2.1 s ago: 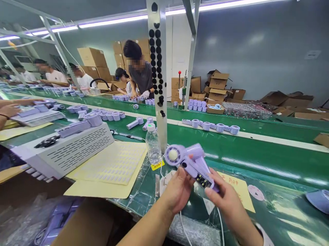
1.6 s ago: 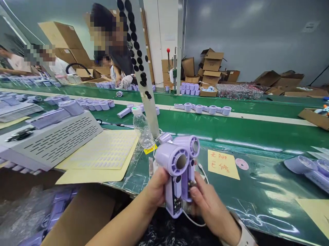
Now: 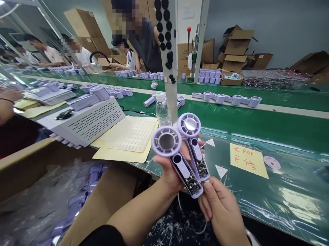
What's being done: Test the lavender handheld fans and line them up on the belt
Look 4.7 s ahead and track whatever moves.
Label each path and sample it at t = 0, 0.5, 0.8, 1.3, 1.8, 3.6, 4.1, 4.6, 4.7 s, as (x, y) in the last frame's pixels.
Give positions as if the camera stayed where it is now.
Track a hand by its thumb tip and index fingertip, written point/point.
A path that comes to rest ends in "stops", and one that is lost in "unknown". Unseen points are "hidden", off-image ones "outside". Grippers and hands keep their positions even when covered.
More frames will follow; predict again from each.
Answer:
lavender handheld fan: (176, 159) (178, 161) (171, 151) (191, 164) (184, 168) stops
lavender handheld fan: (194, 143) (197, 147) (188, 136) (248, 157) (208, 158) hidden hidden (230, 182) (225, 181)
white charging cable: (200, 232) (207, 230) (208, 226) stops
clear bubble wrap bag: hidden hidden hidden hidden hidden hidden (76, 156) (158, 144) (155, 144)
left hand: (155, 156)/(187, 161) (155, 158)/(188, 166) (160, 156)/(188, 156) (197, 159)/(194, 152) (143, 151)/(145, 155) (85, 168)/(81, 167) (88, 149)/(91, 143) (154, 157)/(163, 148) (155, 161)/(163, 158)
right hand: (205, 179)/(204, 201) (200, 184)/(198, 204) (221, 173)/(215, 173) (234, 159)/(236, 157) (209, 176)/(206, 158) unknown

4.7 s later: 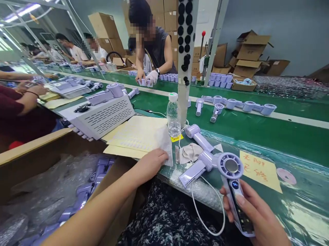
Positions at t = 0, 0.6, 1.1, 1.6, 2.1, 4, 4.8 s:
lavender handheld fan: (235, 188) (206, 180) (173, 179) (179, 190) (158, 222) hidden hidden
lavender handheld fan: (199, 106) (199, 106) (199, 106) (199, 106) (199, 106) hidden (184, 159)
lavender handheld fan: (216, 112) (216, 112) (216, 112) (216, 112) (216, 112) hidden (201, 154)
white charging cable: (215, 234) (215, 234) (215, 234) (215, 234) (215, 234) (215, 234) (220, 224)
clear bubble wrap bag: (162, 143) (167, 154) (159, 164) (166, 157) (158, 214) hidden hidden
left hand: (162, 160)/(169, 158) (176, 169)/(175, 173) (161, 160)/(164, 152) (165, 183)/(177, 168) (156, 207)/(167, 188) (177, 181)/(180, 179) (176, 155)/(195, 156)
right hand: (234, 191)/(224, 182) (206, 187)/(201, 178) (176, 191)/(176, 177) (182, 197)/(171, 186) (166, 216)/(160, 216) unknown

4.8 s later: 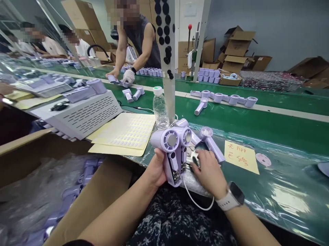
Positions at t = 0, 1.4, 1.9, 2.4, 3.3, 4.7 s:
lavender handheld fan: (169, 152) (152, 142) (158, 153) (168, 152) (188, 154) (187, 154)
lavender handheld fan: (183, 146) (170, 138) (176, 141) (208, 153) (219, 165) (220, 167)
white charging cable: (204, 209) (168, 197) (182, 216) (209, 205) stops
left hand: (159, 148)/(180, 148) (136, 135)/(163, 148) (136, 151)/(170, 156) (174, 158)/(177, 147) (196, 174)/(194, 161) (195, 163)/(190, 154)
right hand: (194, 163)/(192, 156) (178, 182)/(174, 193) (184, 173)/(182, 190) (199, 172)/(198, 155) (213, 177)/(212, 164) (219, 171)/(212, 167)

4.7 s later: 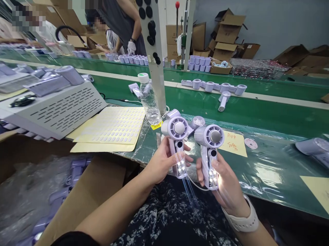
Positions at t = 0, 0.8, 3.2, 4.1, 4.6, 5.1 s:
lavender handheld fan: (198, 123) (198, 123) (198, 123) (198, 123) (188, 112) (174, 107)
lavender handheld fan: (177, 143) (186, 156) (176, 167) hidden hidden hidden
lavender handheld fan: (211, 153) (211, 163) (255, 162) (297, 148) hidden hidden
lavender handheld fan: (224, 100) (224, 100) (224, 100) (224, 100) (262, 89) (202, 100)
left hand: (186, 152)/(180, 143) (183, 153)/(182, 148) (185, 145)/(177, 123) (195, 150)/(200, 141) (173, 130)/(171, 120) (163, 117)/(183, 122)
right hand: (210, 157)/(203, 154) (218, 153)/(205, 152) (248, 161)/(250, 133) (287, 147)/(300, 141) (242, 109)/(246, 108) (230, 130)/(222, 120)

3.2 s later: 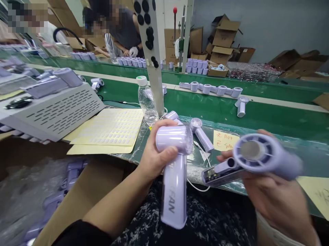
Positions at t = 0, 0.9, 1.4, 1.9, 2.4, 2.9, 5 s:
lavender handheld fan: (201, 134) (201, 134) (170, 131) (174, 128) (150, 133) (155, 134) (164, 134)
lavender handheld fan: (249, 163) (291, 148) hidden hidden hidden hidden hidden
lavender handheld fan: (242, 106) (242, 106) (250, 101) (197, 97) (164, 124) (166, 126) (213, 141)
white charging cable: (200, 190) (200, 190) (200, 190) (200, 190) (197, 197) (182, 212) hidden
left hand: (182, 146)/(175, 126) (193, 151)/(198, 143) (172, 132)/(169, 122) (161, 119)/(181, 124) (127, 126)/(159, 131) (132, 124)/(165, 138) (164, 133)/(171, 132)
right hand: (242, 161)/(244, 134) (282, 148)/(294, 142) (239, 112)/(242, 110) (226, 132)/(218, 122) (184, 152)/(188, 155) (176, 166)/(176, 180) (195, 158)/(196, 148)

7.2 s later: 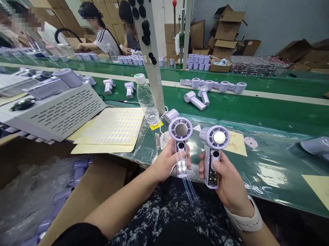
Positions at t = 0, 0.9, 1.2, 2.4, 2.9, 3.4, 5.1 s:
lavender handheld fan: (180, 144) (191, 155) (194, 152) (198, 156) (187, 155) (165, 153) hidden
lavender handheld fan: (214, 152) (218, 163) (220, 158) (225, 162) (241, 162) (263, 162) hidden
pair of lavender handheld fans: (198, 98) (198, 98) (198, 98) (198, 98) (198, 98) (198, 98) (218, 100)
left hand: (188, 152)/(186, 147) (185, 146)/(187, 146) (191, 156)/(194, 148) (199, 167)/(192, 151) unknown
right hand: (212, 158)/(205, 153) (229, 156)/(208, 159) (229, 154)/(217, 157) (231, 152)/(219, 149) unknown

